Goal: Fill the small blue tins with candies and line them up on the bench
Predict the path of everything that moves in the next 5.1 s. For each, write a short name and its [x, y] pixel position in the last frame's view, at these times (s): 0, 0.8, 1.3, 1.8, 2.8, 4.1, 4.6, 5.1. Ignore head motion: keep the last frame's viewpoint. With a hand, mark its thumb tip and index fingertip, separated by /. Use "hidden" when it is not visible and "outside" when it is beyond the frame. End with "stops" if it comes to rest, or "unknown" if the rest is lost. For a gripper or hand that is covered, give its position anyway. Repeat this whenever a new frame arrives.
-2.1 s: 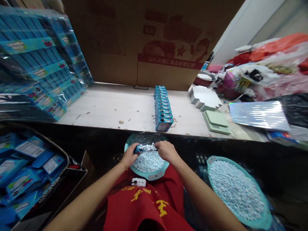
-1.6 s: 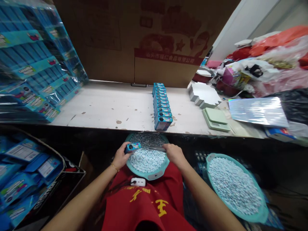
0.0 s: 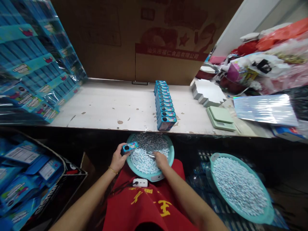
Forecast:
small blue candy tin: [129, 148] [138, 150] [130, 148] [127, 147] [133, 152] stops
narrow metal scoop: [147, 149] [146, 150] [158, 153] [149, 151] [160, 156] [147, 154] [147, 155] hidden
left hand: [130, 152]/[127, 145] [136, 155]/[138, 146] [130, 152]/[128, 145] [128, 152]/[125, 144] [131, 157]/[130, 148] [132, 158]/[136, 148] [132, 158]/[136, 149] [131, 158]/[132, 150]

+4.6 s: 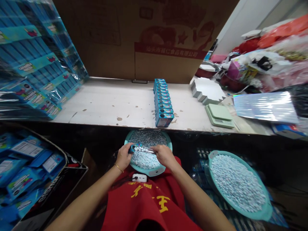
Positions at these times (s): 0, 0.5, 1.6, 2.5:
small blue candy tin: [133, 149] [133, 148] [164, 119] [164, 114]
narrow metal scoop: [144, 150] hidden [164, 124] [164, 116]
left hand: [131, 153]/[134, 144] [129, 153]/[130, 145] [165, 127]/[161, 113] [159, 123]/[153, 111]

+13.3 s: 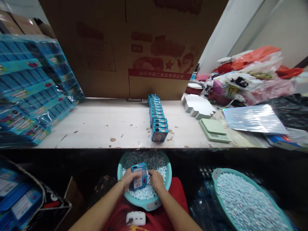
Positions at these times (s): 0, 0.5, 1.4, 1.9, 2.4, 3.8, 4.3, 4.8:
small blue candy tin: [140, 176] [128, 170] [132, 176] [125, 170] [135, 173] [135, 173] [127, 173] [121, 170]
narrow metal scoop: [158, 165] [149, 167] [151, 174] [149, 169] [140, 173] hidden [152, 173] [143, 171]
left hand: [142, 174]/[142, 170] [131, 176]/[130, 167] [135, 175]/[135, 170] [128, 176]/[127, 168] [135, 179]/[136, 168] [134, 178]/[135, 167] [129, 177]/[128, 167] [124, 175]/[122, 165]
right hand: [152, 175]/[146, 173] [161, 172]/[152, 171] [158, 175]/[154, 176] [157, 169]/[153, 171] [147, 172]/[146, 174] unknown

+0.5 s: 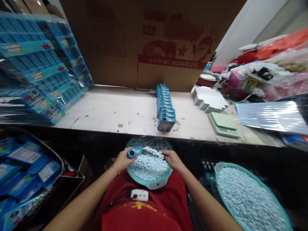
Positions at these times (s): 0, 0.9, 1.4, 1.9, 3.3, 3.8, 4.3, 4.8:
small blue candy tin: [134, 153] [137, 158] [131, 153] [140, 156] [140, 156] [133, 155] [127, 153] [139, 156]
narrow metal scoop: [154, 152] [154, 159] [153, 154] [145, 156] hidden [155, 158] [147, 155] [141, 156]
left hand: [136, 158]/[136, 150] [140, 158]/[140, 154] [134, 158]/[133, 151] [140, 162]/[141, 152] [139, 161]/[140, 151] [134, 159]/[134, 150] [131, 156]/[129, 148] [139, 161]/[139, 151]
right hand: [165, 158]/[157, 156] [161, 161]/[157, 161] [161, 155]/[157, 157] [153, 155]/[151, 157] unknown

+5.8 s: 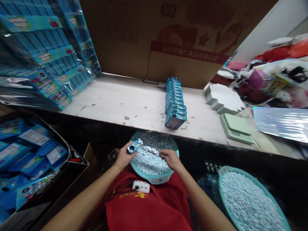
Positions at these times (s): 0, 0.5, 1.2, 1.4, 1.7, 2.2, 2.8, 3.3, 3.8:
small blue candy tin: [176, 122] [176, 122] [176, 122] [176, 122] [176, 122] [176, 122] [176, 122] [174, 127] [182, 126]
small blue candy tin: [134, 147] [143, 152] [144, 151] [142, 153] [144, 153] [159, 135] [169, 132] [175, 130] [184, 130]
narrow metal scoop: [151, 151] [148, 152] [152, 152] [152, 152] [149, 156] [159, 159] [167, 159] stops
row of blue tins: [175, 99] [175, 99] [175, 99] [175, 99] [175, 99] [175, 99] [175, 99] [172, 102] [180, 103]
left hand: [137, 151]/[136, 143] [143, 155]/[144, 146] [145, 157]/[145, 147] [143, 157]/[143, 147] [142, 157]/[144, 147] [161, 140]/[160, 131] unknown
right hand: [161, 154]/[156, 152] [157, 153]/[155, 155] [166, 155]/[158, 150] [167, 155]/[159, 149] [165, 158]/[158, 153] [171, 158]/[163, 155] [177, 103]/[180, 93] [165, 82]/[166, 79] [176, 83]/[172, 82]

